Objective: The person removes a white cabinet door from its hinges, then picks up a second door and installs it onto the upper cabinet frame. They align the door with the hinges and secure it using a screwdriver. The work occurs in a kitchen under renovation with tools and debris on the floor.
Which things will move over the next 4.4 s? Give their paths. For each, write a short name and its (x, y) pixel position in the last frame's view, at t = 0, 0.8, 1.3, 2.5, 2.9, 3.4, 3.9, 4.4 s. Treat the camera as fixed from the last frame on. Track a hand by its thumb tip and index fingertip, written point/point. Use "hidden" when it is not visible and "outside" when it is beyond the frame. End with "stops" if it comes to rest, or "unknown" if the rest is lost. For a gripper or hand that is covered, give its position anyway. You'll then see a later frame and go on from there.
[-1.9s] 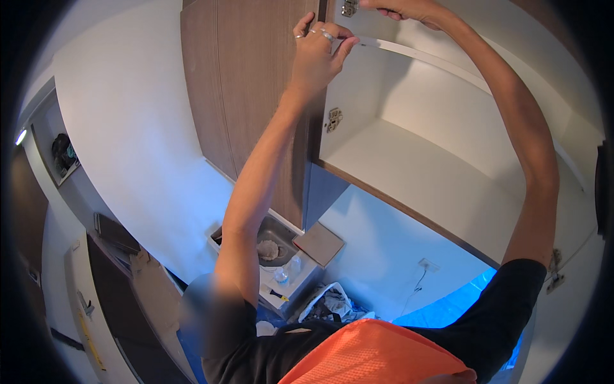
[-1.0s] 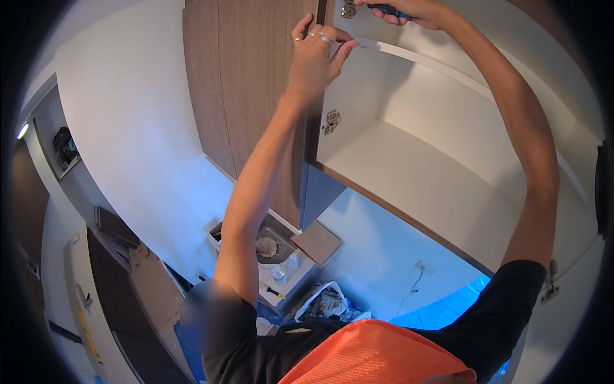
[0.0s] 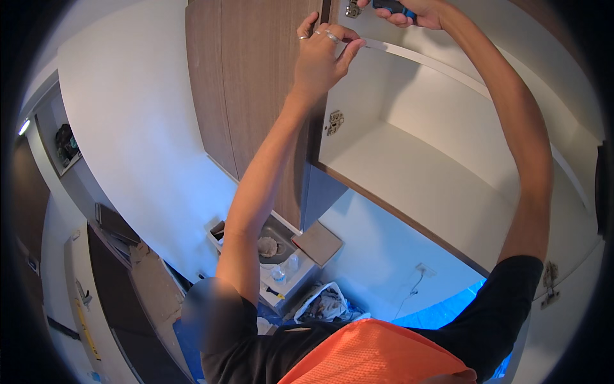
blue and black screwdriver: (390, 6) hidden hidden (431, 135) (372, 110) hidden hidden hidden
left hand: (361, 45)/(352, 42) (359, 44)/(351, 41) (356, 45)/(353, 41) (398, 160)/(398, 154) (325, 95)/(321, 73) (347, 6)/outside stops
right hand: outside/(362, 5) (372, 5)/outside outside (423, 135)/(423, 127) (364, 113)/(366, 100) outside outside outside

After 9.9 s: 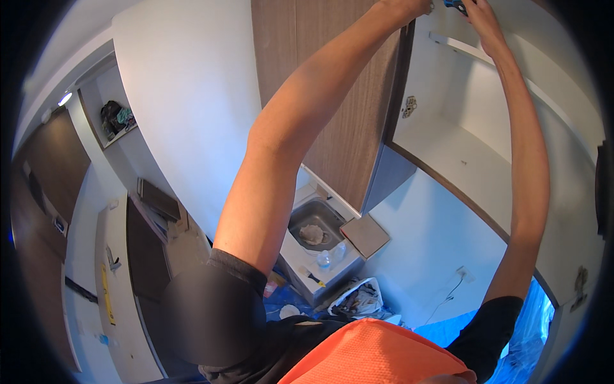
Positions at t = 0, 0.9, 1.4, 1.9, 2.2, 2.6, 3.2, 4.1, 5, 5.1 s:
blue and black screwdriver: (454, 4) (560, 121) (518, 199) (514, 192) (513, 191) (520, 200) (527, 203) hidden hidden hidden
right hand: outside (544, 106)/(553, 98) (513, 202)/(520, 195) (508, 196)/(515, 190) (506, 196)/(513, 191) (515, 199)/(521, 196) (521, 197)/(526, 197) (449, 15)/(447, 9) (432, 10)/(431, 16) (431, 12)/(430, 17)

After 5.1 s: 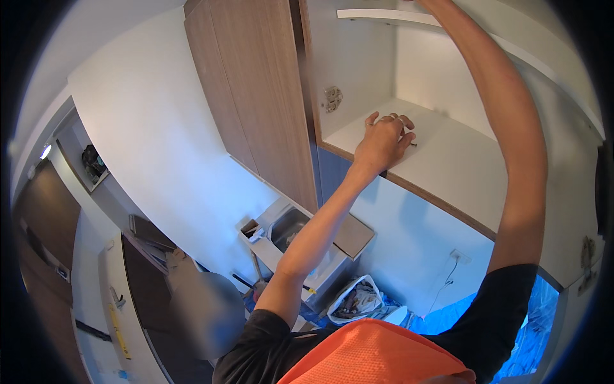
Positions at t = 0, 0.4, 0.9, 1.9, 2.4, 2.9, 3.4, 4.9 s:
left hand: (409, 136)/(408, 130) (409, 132)/(408, 127) (409, 135)/(408, 128) (405, 127)/(405, 126) (409, 131)/(407, 130) (402, 122)/(403, 118) outside outside

